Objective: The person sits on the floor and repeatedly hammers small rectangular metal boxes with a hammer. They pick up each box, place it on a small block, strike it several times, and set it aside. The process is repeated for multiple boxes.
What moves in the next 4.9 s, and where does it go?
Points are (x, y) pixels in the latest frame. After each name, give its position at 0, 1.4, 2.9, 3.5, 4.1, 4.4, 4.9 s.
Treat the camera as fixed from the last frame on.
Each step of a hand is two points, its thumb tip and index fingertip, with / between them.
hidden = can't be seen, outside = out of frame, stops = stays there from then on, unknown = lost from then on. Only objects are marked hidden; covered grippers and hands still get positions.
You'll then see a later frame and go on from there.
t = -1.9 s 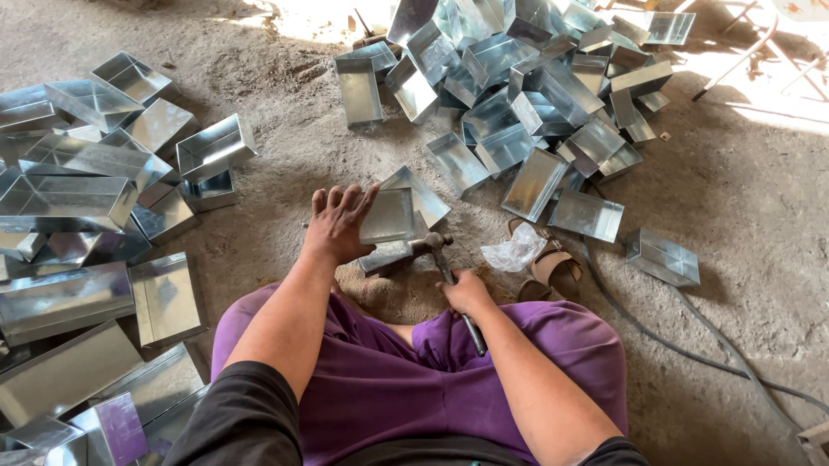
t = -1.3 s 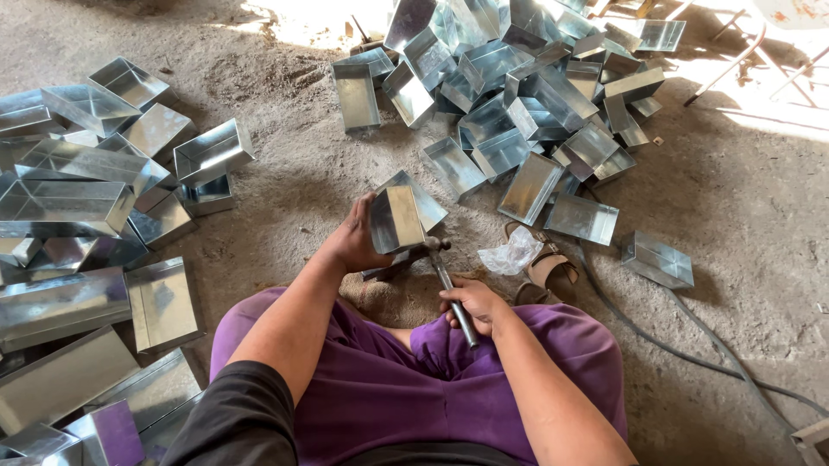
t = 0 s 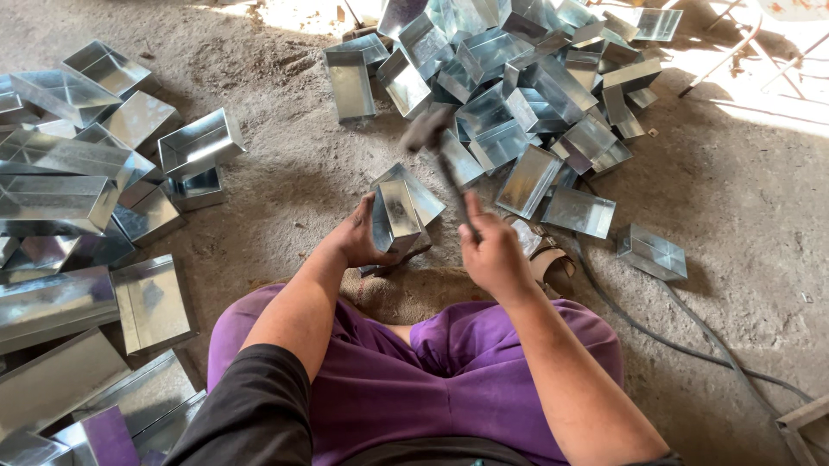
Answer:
ball-peen hammer: (448, 175) (471, 225) (441, 256) (443, 259) (457, 236) (453, 223) (456, 225)
small rectangular metal box: (396, 216) (370, 231) (379, 282) hidden hidden hidden hidden
left hand: (399, 260)/(374, 188) (339, 221)/(344, 200) (383, 251)/(405, 245) (444, 139)/(429, 106) (88, 334)/(82, 329) (120, 348)/(95, 363) (38, 440)/outside
right hand: (459, 224)/(468, 186) (474, 266)/(485, 241) (446, 284)/(449, 280) (445, 289)/(446, 280) (455, 267)/(463, 252) (452, 256)/(459, 248) (449, 252)/(464, 233)

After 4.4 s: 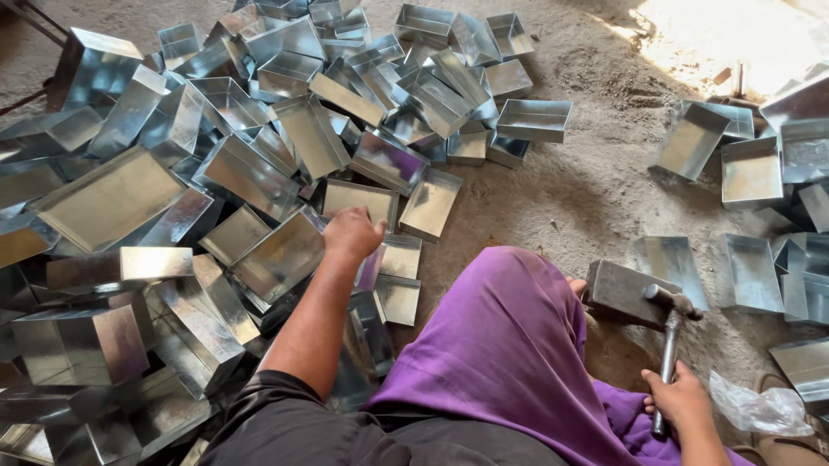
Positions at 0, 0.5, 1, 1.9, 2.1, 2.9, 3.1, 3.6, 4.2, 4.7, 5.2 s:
ball-peen hammer: (670, 343) (672, 347) (627, 336) (696, 326) (771, 335) (708, 315) (728, 335) (766, 363) (784, 369) (704, 341) (709, 341)
small rectangular metal box: (278, 256) (305, 249) (495, 204) (599, 266) (628, 264) (646, 297) (644, 291) (636, 297) (598, 272) (597, 271) (604, 272)
left hand: (386, 221)/(368, 218) (317, 234)/(307, 192) (456, 191)/(475, 173) (609, 274)/(612, 271) (627, 271)/(634, 265) (616, 275)/(633, 261) (608, 269)/(624, 252) (604, 259)/(611, 240) (607, 282)/(621, 277) (609, 279)/(616, 276) (594, 316)/(615, 252)
right hand: (643, 369)/(655, 369) (644, 362)/(673, 361) (610, 346)/(610, 350) (678, 357)/(698, 346) (730, 365)/(736, 356) (691, 345)/(714, 341) (700, 367)/(704, 361) (724, 392)/(725, 376) (733, 386)/(749, 373) (683, 369)/(687, 369) (685, 375)/(693, 370)

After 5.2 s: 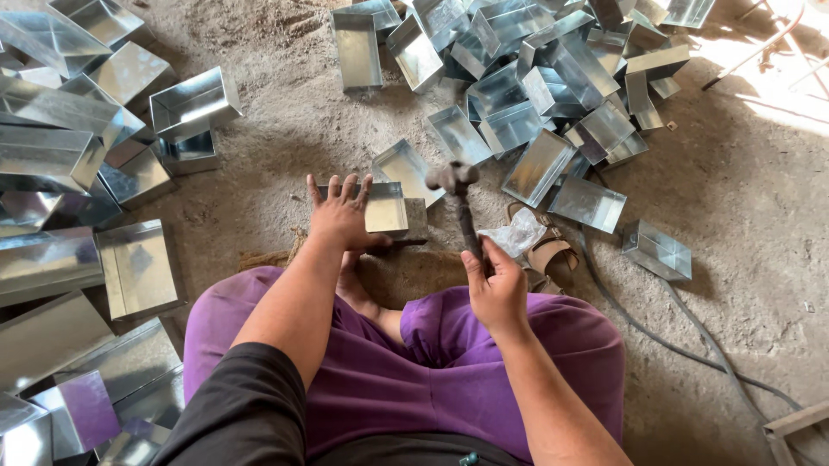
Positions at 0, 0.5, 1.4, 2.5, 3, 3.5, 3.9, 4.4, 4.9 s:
ball-peen hammer: (464, 214) (443, 229) (456, 214) (483, 212) (573, 183) (442, 213) (476, 200) (437, 227) (465, 217)
small rectangular metal box: (363, 210) (361, 212) (346, 230) (399, 193) (350, 233) (344, 234) (363, 218) stops
left hand: (389, 244)/(367, 176) (371, 254)/(359, 181) (358, 221)/(326, 203) (402, 237)/(369, 168) (361, 219)/(355, 213) (356, 223)/(342, 208) (369, 250)/(361, 182) (380, 245)/(360, 187) (342, 225)/(320, 165)
right hand: (465, 254)/(469, 243) (453, 261)/(459, 246) (452, 254)/(456, 244) (487, 259)/(483, 254) (557, 247)/(544, 236) (449, 246)/(449, 259) (477, 240)/(475, 243) (448, 256)/(452, 250) (467, 247)/(463, 254)

